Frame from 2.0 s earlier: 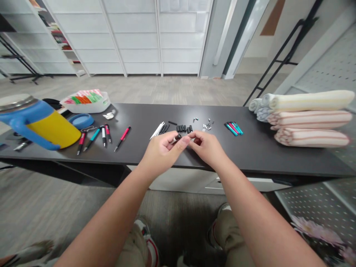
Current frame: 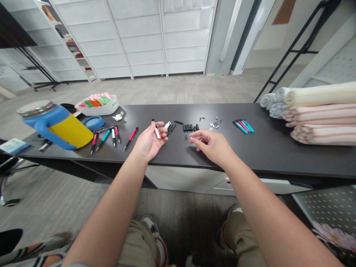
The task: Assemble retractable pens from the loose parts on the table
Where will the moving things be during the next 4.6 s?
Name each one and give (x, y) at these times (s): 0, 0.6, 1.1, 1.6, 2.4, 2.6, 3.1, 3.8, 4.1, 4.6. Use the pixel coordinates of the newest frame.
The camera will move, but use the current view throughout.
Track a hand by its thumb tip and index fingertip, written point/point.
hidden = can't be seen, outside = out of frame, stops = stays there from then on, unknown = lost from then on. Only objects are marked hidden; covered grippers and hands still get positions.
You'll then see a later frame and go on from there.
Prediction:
white pen barrel with black grip: (156, 131) (170, 133) (172, 134) (175, 136) (179, 134) (180, 134) (180, 134) (186, 134) (184, 132) (184, 131)
left hand: (155, 122)/(163, 125) (177, 134)/(182, 131) (178, 135)/(184, 132) (180, 137)/(186, 134) (182, 135)/(181, 138) (182, 135)/(180, 138) (182, 137)/(180, 139) (195, 137)/(195, 137) (194, 136)/(192, 136) (192, 134)/(191, 136)
right hand: (192, 141)/(190, 139) (194, 140)/(190, 138) (194, 140)/(192, 138) (193, 140)/(193, 139) (215, 123)/(218, 123) (223, 122)/(225, 124) (222, 124)/(224, 124) (196, 136)/(199, 137) (194, 137)/(198, 138) (197, 136)/(196, 133)

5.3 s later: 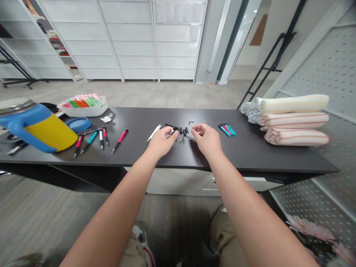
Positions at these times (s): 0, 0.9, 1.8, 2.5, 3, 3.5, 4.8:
white pen barrel with black grip: (171, 132) (175, 134) (177, 133) (178, 134) stops
right hand: (192, 131)/(192, 131) (189, 134)/(189, 133) (186, 133)/(182, 132) (186, 135)/(183, 135) (185, 137)/(182, 134) stops

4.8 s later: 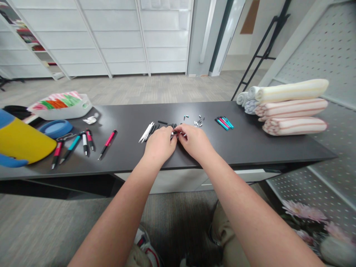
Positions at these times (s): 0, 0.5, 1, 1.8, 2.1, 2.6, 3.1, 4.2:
white pen barrel with black grip: (174, 133) (173, 133) (174, 134) (174, 134) (174, 133) (169, 130) (168, 132) (164, 144)
left hand: (174, 136)/(173, 136) (174, 136)/(172, 136) (174, 137)/(172, 136) (173, 136)/(172, 136) (173, 135)/(173, 136) (172, 131)/(171, 134) (171, 133)/(170, 134) (165, 144)/(163, 144)
right hand: (181, 135)/(174, 133) (181, 135)/(174, 134) (181, 135)/(175, 134) (181, 135)/(175, 135) (182, 136)/(176, 136) (182, 139)/(180, 142) (179, 137)/(177, 138) (191, 138)/(188, 140)

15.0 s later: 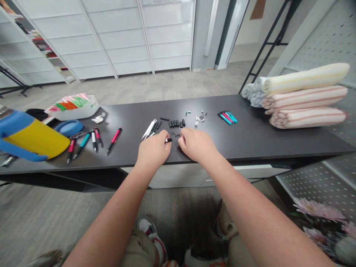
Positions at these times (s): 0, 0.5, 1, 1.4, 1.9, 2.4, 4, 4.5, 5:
white pen barrel with black grip: (167, 140) (167, 140) (168, 141) (167, 137) (139, 126) (170, 144) (125, 127) (154, 136) (155, 136)
thin white ink refill: hidden hidden hidden hidden hidden hidden (131, 115) (168, 129) (170, 130)
left hand: (166, 141)/(167, 140) (166, 141)/(167, 140) (166, 141)/(167, 140) (169, 140)/(169, 138) (136, 118)/(145, 125) (175, 139)/(167, 145) (132, 126)/(132, 131) (155, 137)/(157, 135) (156, 137)/(159, 136)
right hand: (183, 137)/(183, 139) (183, 137)/(183, 138) (183, 135)/(183, 136) (183, 132)/(182, 133) (190, 123)/(192, 125) (191, 123)/(193, 124) unknown

